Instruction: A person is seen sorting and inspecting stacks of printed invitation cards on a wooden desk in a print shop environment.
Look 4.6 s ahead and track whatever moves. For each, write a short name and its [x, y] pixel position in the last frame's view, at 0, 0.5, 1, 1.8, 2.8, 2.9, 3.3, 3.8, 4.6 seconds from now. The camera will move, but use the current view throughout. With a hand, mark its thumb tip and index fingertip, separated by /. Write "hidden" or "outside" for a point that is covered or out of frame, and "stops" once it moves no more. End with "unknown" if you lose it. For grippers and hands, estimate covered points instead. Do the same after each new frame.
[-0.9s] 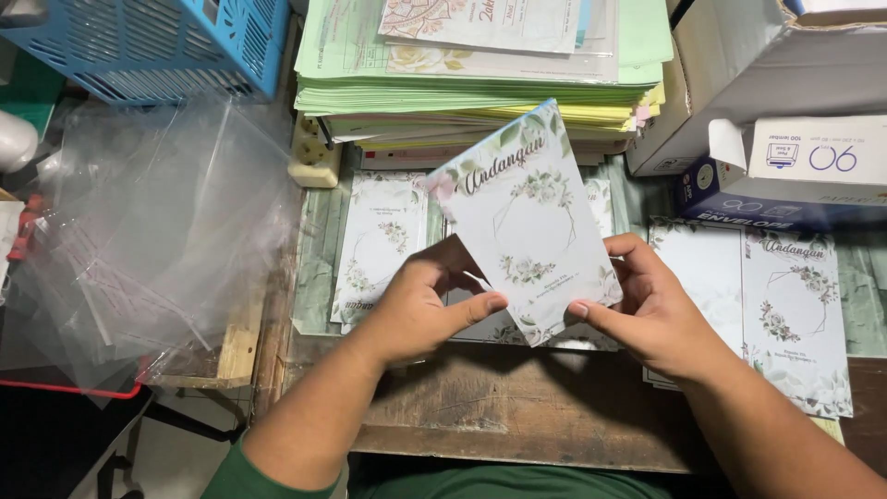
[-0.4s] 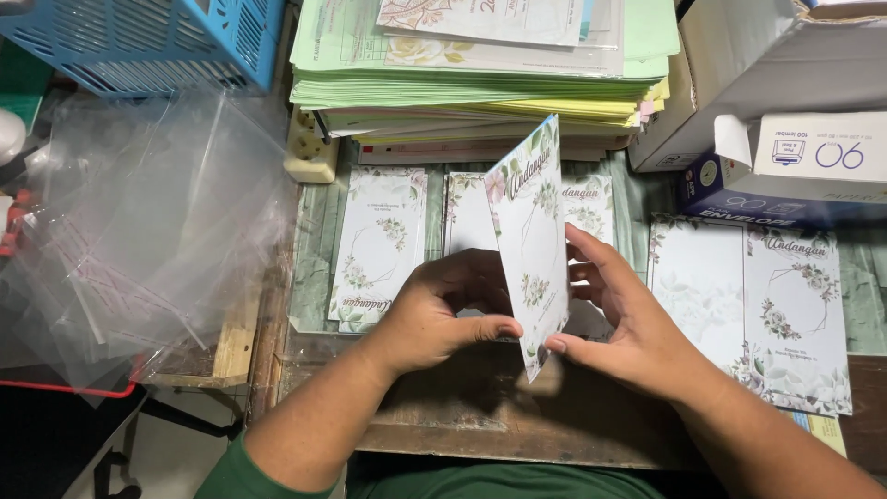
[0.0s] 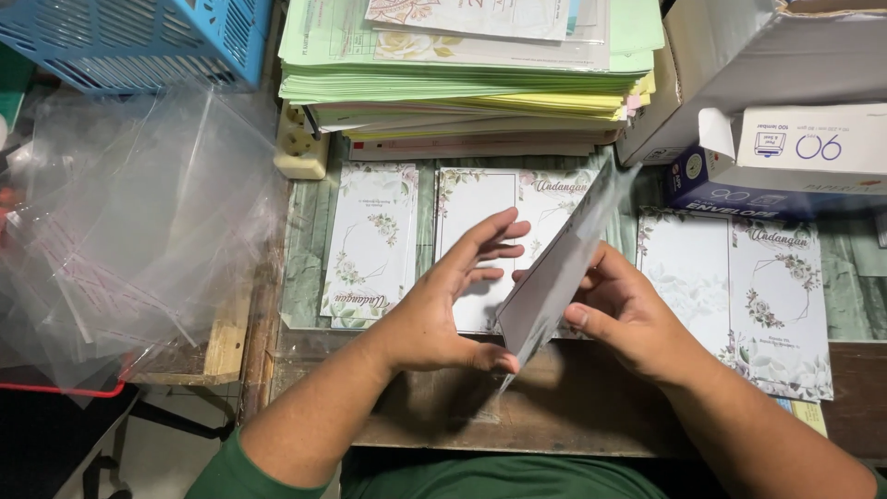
white floral invitation card: [557, 266] [541, 258] [531, 239] [530, 241] [593, 194] [599, 196] [537, 234] [546, 266] [536, 251]
left hand: [522, 380]/[514, 218] [467, 264]/[467, 238] [444, 224]/[444, 233] [432, 207]/[442, 223] [453, 294]/[467, 225] [465, 279]/[455, 213] [434, 239]/[418, 190] [499, 281]/[464, 229] [468, 270]/[467, 237]
right hand: [564, 317]/[558, 279] [592, 281]/[572, 263] [611, 232]/[607, 252] [612, 221]/[600, 225] [629, 236]/[635, 203] [616, 249]/[622, 209] [622, 272]/[631, 215] [588, 279]/[621, 235] [608, 268]/[621, 256]

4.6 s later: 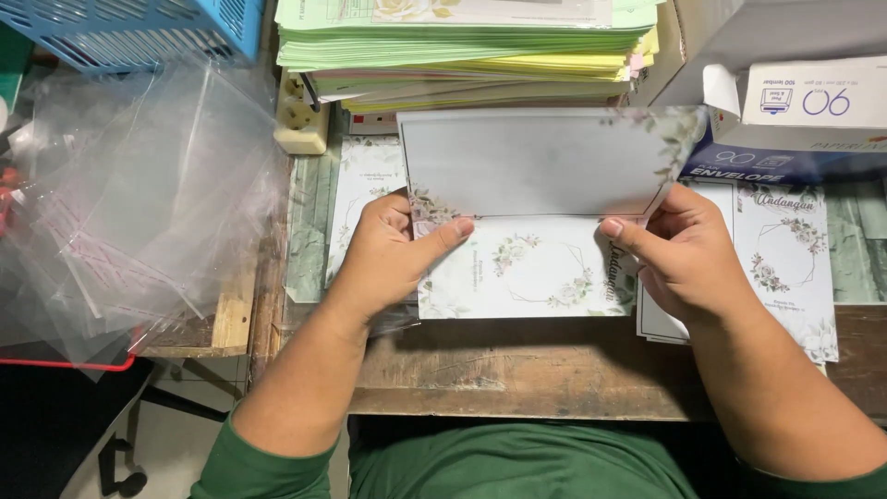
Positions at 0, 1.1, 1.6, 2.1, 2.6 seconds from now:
white floral invitation card: [538, 215] [536, 211] [552, 273] [526, 208] [526, 219]
left hand: [470, 234]/[469, 203] [449, 219]/[440, 201] [459, 242]/[470, 207] [458, 229]/[436, 193] [461, 238]/[446, 212]
right hand: [610, 230]/[623, 218] [634, 203]/[646, 176] [644, 191]/[598, 177] [604, 214]/[628, 145] [602, 218]/[600, 178]

